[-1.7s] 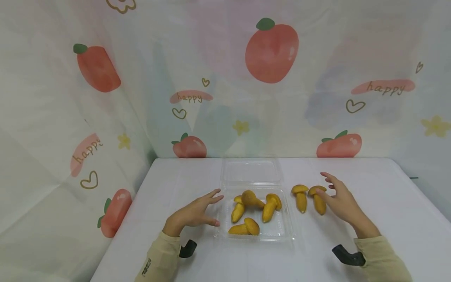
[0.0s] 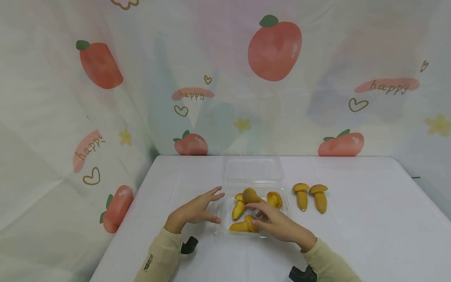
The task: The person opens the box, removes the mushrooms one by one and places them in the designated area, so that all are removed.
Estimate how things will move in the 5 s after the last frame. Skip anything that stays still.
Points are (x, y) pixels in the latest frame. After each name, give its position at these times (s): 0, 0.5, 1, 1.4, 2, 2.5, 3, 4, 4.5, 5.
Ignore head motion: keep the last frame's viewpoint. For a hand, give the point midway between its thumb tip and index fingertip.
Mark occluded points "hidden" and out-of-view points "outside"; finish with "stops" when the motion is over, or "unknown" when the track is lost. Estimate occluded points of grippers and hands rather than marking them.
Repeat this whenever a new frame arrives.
yellow toy mushroom: (245, 226) (245, 225) (246, 224) (249, 218) (260, 208) (268, 201) (284, 199) (312, 190) (322, 188) (334, 188)
right hand: (256, 213) (254, 220) (256, 219) (261, 212) (270, 198) (279, 189) (289, 190) (317, 183) (329, 181) (341, 181)

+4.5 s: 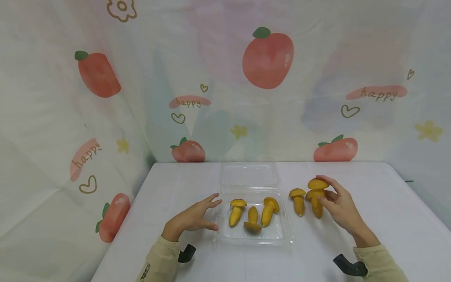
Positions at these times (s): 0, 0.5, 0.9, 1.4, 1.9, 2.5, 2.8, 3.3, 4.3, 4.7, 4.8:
yellow toy mushroom: (317, 193) (328, 191) (332, 194) (335, 198) stops
right hand: (324, 185) (336, 185) (339, 189) (342, 192) (342, 194) (342, 196) (341, 196) (341, 196) (345, 191) (344, 187) (342, 186)

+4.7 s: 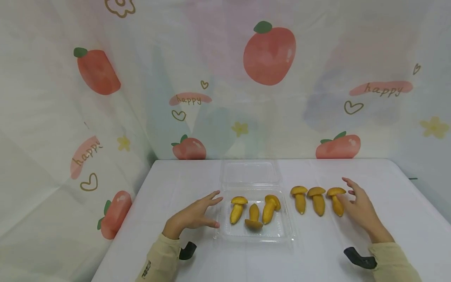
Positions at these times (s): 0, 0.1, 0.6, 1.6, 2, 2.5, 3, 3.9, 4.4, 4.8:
right hand: (346, 185) (344, 184) (327, 184) (279, 199) (266, 199) (262, 204) (259, 209) (260, 217) (262, 221) (262, 212)

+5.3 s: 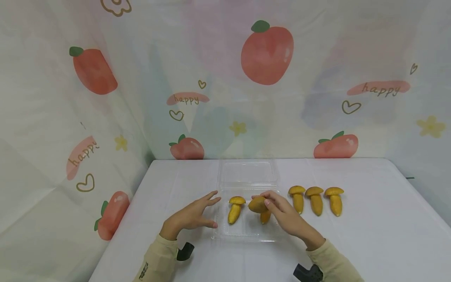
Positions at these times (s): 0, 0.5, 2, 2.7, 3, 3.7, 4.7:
yellow toy mushroom with a darker brown cap: (259, 205) (275, 202) (298, 195) (310, 190) (317, 188) (334, 189) (353, 190)
right hand: (268, 199) (283, 188) (303, 188) (318, 183) (324, 182) (340, 179) (359, 182)

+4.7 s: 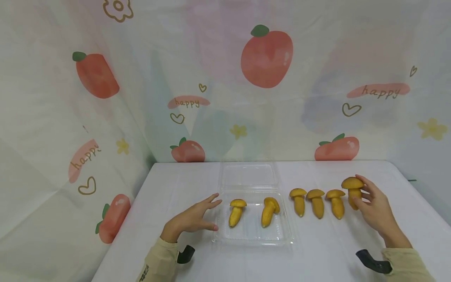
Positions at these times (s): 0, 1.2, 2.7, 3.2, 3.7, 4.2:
yellow toy mushroom with a darker brown cap: (354, 192) (358, 203) stops
right hand: (360, 184) (370, 196) (378, 191) (369, 183) (347, 184) (327, 189)

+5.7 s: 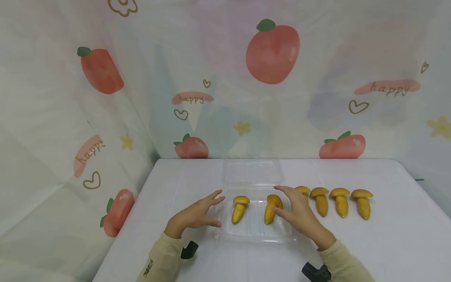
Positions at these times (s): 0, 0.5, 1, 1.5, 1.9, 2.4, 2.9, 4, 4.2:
yellow toy mushroom: (272, 208) (271, 209) (268, 214) (266, 217) (266, 218) (270, 208) (272, 200) (280, 195) (281, 195)
right hand: (281, 198) (277, 205) (274, 208) (270, 215) (271, 216) (272, 209) (278, 202) (286, 192) (287, 191)

